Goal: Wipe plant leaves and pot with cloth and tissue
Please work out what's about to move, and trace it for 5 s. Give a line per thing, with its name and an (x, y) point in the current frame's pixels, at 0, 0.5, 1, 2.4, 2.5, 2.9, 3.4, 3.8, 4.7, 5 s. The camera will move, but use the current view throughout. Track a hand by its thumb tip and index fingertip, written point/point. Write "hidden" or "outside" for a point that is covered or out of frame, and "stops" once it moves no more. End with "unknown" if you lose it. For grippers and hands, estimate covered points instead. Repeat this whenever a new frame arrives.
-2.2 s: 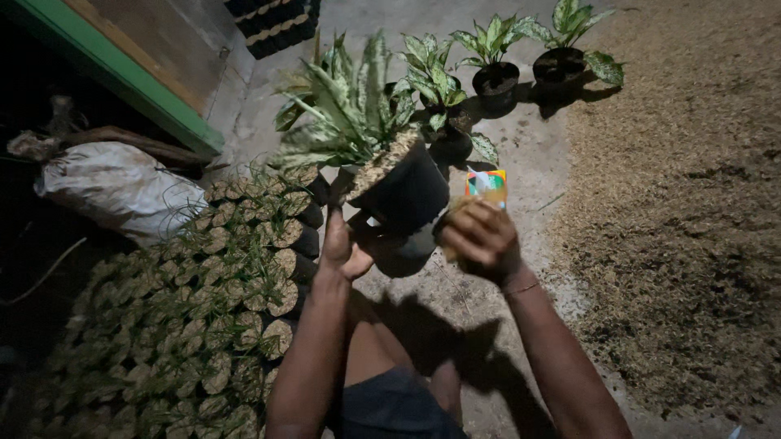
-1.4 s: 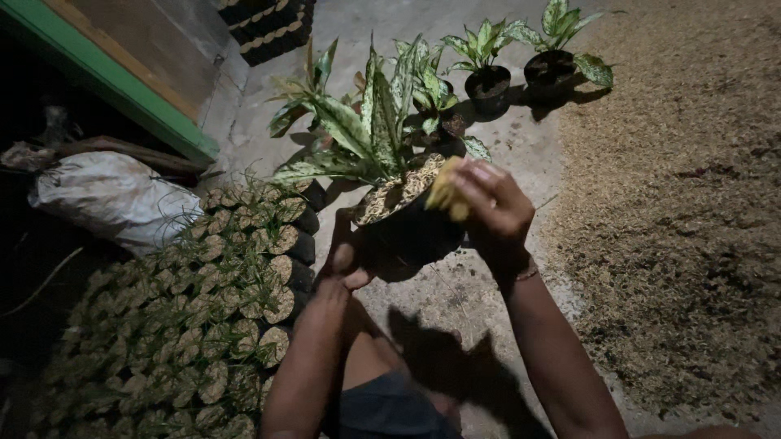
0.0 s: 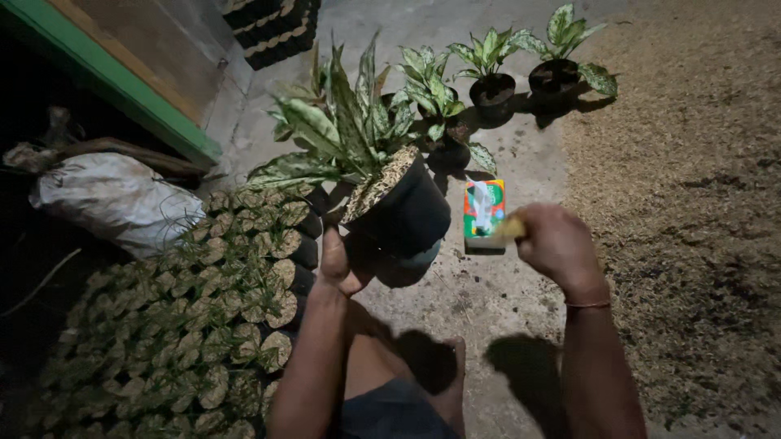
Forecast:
speckled plant in black pot: (386, 190) (400, 193) (397, 191) (405, 198) (406, 198) (417, 201) (421, 189) (420, 191) (398, 187) (407, 182)
yellow cloth: (508, 229) (451, 255) (531, 206) (496, 204) (507, 196) (485, 240) (475, 224) (468, 232) (549, 203) (435, 222)
left hand: (343, 206)/(392, 207) (360, 211)/(401, 215) (355, 213)/(396, 215) (359, 216)/(404, 217) (360, 203)/(408, 207) (375, 200)/(410, 208) (351, 190)/(418, 207) (375, 213)/(400, 220) (357, 208)/(388, 227) (372, 211)/(397, 225)
right hand: (520, 247)/(516, 241) (445, 283)/(442, 271) (545, 229)/(548, 225) (515, 219)/(498, 199) (516, 210)/(511, 187) (472, 232)/(471, 190) (436, 260)/(473, 194) (422, 258)/(471, 189) (543, 224)/(567, 197) (415, 272)/(402, 271)

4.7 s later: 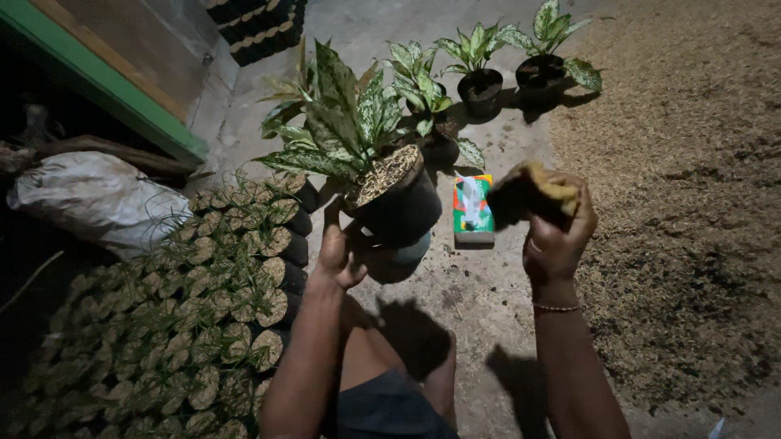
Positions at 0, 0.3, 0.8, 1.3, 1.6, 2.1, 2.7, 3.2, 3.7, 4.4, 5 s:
speckled plant in black pot: (386, 183) (394, 177) (392, 190) (366, 193) (369, 197) (378, 200) (379, 205) (335, 189) (281, 182) (291, 193) (288, 195)
yellow cloth: (535, 195) (422, 216) (444, 172) (404, 193) (406, 182) (420, 175) (423, 174) (446, 199) (372, 200) (377, 207) (381, 212)
left hand: (345, 204)/(376, 222) (360, 207)/(385, 221) (346, 216)/(379, 229) (336, 217)/(357, 234) (334, 219)/(351, 234) (336, 222)/(355, 240) (335, 218)/(370, 228) (301, 213)/(344, 216) (240, 227)/(295, 222) (258, 219)/(301, 213) (255, 222)/(296, 213)
right hand: (529, 216)/(552, 189) (404, 266)/(391, 266) (460, 190)/(446, 167) (400, 219)/(388, 219) (426, 218)/(414, 181) (442, 212)/(422, 171) (440, 207)/(420, 184) (451, 196)/(455, 180) (383, 211)/(364, 188) (386, 231)/(390, 234) (382, 217)/(383, 214)

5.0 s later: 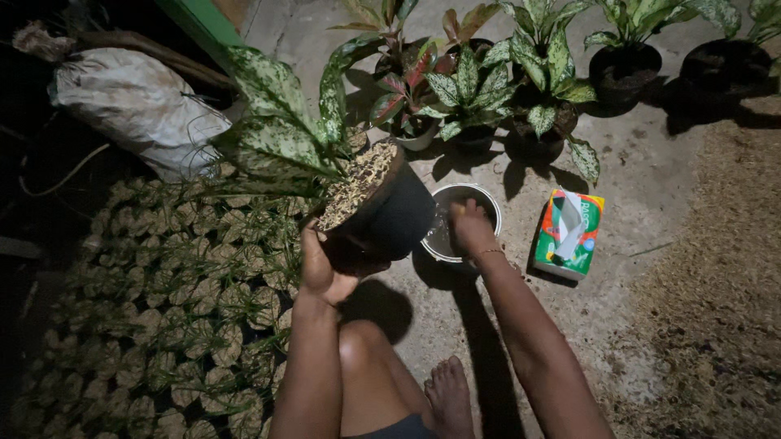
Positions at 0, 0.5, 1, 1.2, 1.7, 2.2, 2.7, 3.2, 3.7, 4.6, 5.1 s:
speckled plant in black pot: (361, 193) (344, 194) (338, 201) (344, 198) (354, 198) (355, 200) (356, 216) (368, 221) (410, 214) (403, 220) (403, 210)
yellow cloth: (458, 212) (452, 216) (446, 220) (455, 209) (446, 211) (436, 213) (445, 181) (485, 228) (483, 206) (513, 223) (465, 270)
left hand: (316, 223)/(367, 215) (297, 224)/(351, 225) (292, 231)/(347, 229) (300, 231)/(349, 227) (312, 228)/(358, 225) (299, 233)/(360, 234) (300, 242)/(367, 249) (316, 252)/(368, 263) (352, 249)/(396, 252) (341, 241)/(384, 267) (356, 239)/(388, 246)
right hand: (457, 218)/(459, 215) (455, 235)/(457, 238) (444, 214)/(464, 230) (456, 220)/(453, 216) (455, 229)/(458, 238) (434, 205)/(450, 229) (439, 183)/(446, 182) (482, 230)/(499, 205) (485, 234)/(486, 212) (525, 249)/(524, 228) (461, 316)/(432, 316)

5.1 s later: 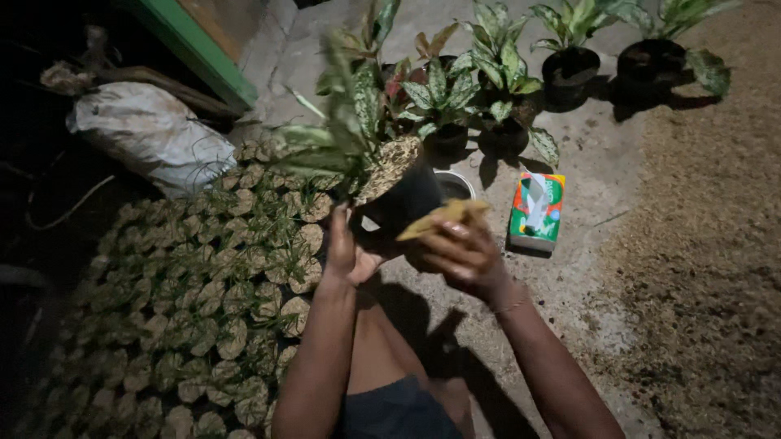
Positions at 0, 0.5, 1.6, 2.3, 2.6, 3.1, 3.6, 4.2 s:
speckled plant in black pot: (386, 177) (382, 176) (394, 203) (398, 203) (401, 205) (380, 185) (376, 191) (408, 189)
yellow cloth: (439, 219) (434, 222) (450, 193) (457, 192) (463, 177) (440, 209) (521, 241) hidden
left hand: (348, 200)/(375, 211) (344, 210)/(372, 223) (345, 214)/(407, 223) (314, 223)/(370, 230) (312, 220)/(367, 226) (317, 237)/(372, 242) (309, 242)/(364, 245) (353, 194)/(419, 200)
right hand: (440, 260)/(415, 260) (415, 277)/(413, 277) (454, 236)/(453, 197) (465, 228)/(457, 203) (468, 203)/(461, 190) (432, 253)/(409, 243) (517, 240)/(517, 244) (409, 273)/(467, 197)

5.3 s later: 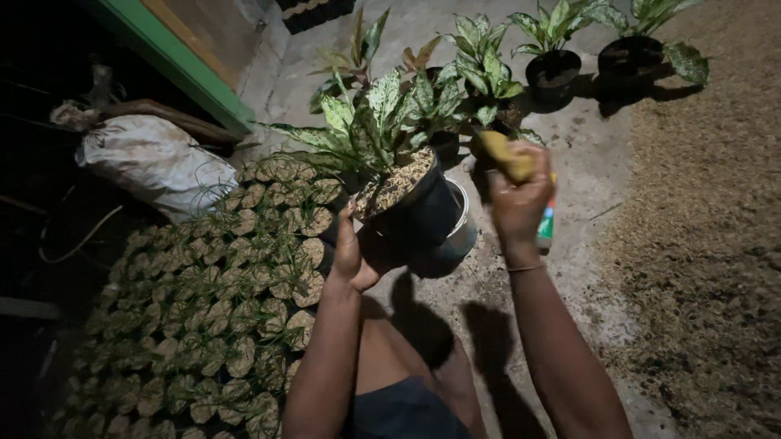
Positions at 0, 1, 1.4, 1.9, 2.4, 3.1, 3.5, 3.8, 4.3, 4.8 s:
speckled plant in black pot: (398, 188) (400, 184) (409, 190) (382, 182) (387, 188) (540, 238) (614, 297) (631, 317) (630, 304) (630, 304)
yellow cloth: (508, 156) (440, 208) (458, 188) (465, 230) (454, 226) outside outside outside outside (625, 353)
left hand: (355, 203)/(389, 228) (370, 209)/(405, 217) (372, 212)/(401, 233) (350, 209)/(368, 223) (353, 211)/(380, 228) (517, 274)/(506, 256) (571, 321)/(572, 326) (589, 332)/(587, 331) (545, 309)/(539, 301) (608, 361)/(604, 317)
right hand: (499, 178)/(510, 157) (405, 250)/(399, 250) (480, 208)/(459, 179) (460, 251)/(454, 245) (434, 273)/(426, 273) outside outside outside outside (631, 347)/(652, 336)

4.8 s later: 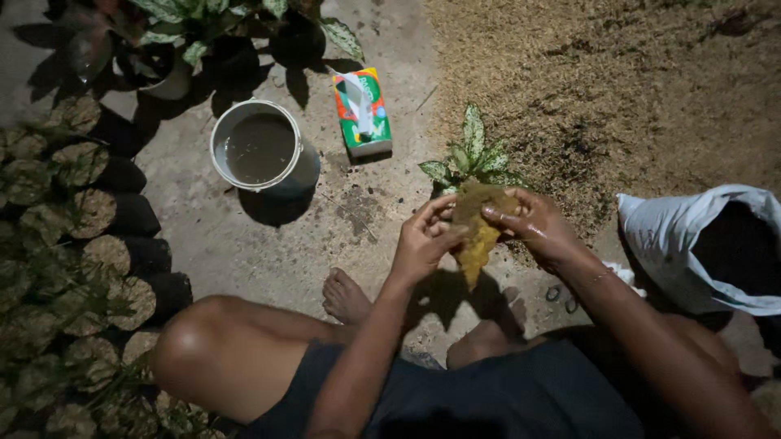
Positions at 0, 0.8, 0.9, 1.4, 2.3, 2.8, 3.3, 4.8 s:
yellow cloth: (478, 226) (244, 147) (254, 149) (254, 149) hidden hidden hidden hidden
white tissue sheet: (359, 104) (359, 104) (359, 104) (359, 104) (359, 104) (354, 98) (352, 93) (438, 36)
left hand: (471, 241)/(457, 202) (239, 156)/(225, 151) (211, 171)/(206, 143) (365, 252)/(371, 243) (368, 181)/(356, 152) (351, 80)/(351, 97) (365, 99)/(352, 107) (420, 61)/(406, 32)
right hand: (485, 221)/(495, 204) (483, 250)/(473, 243) (480, 255)/(470, 251) (469, 297)/(455, 280) (519, 287)/(501, 257) (547, 290)/(532, 246) (579, 242)/(591, 191) unknown

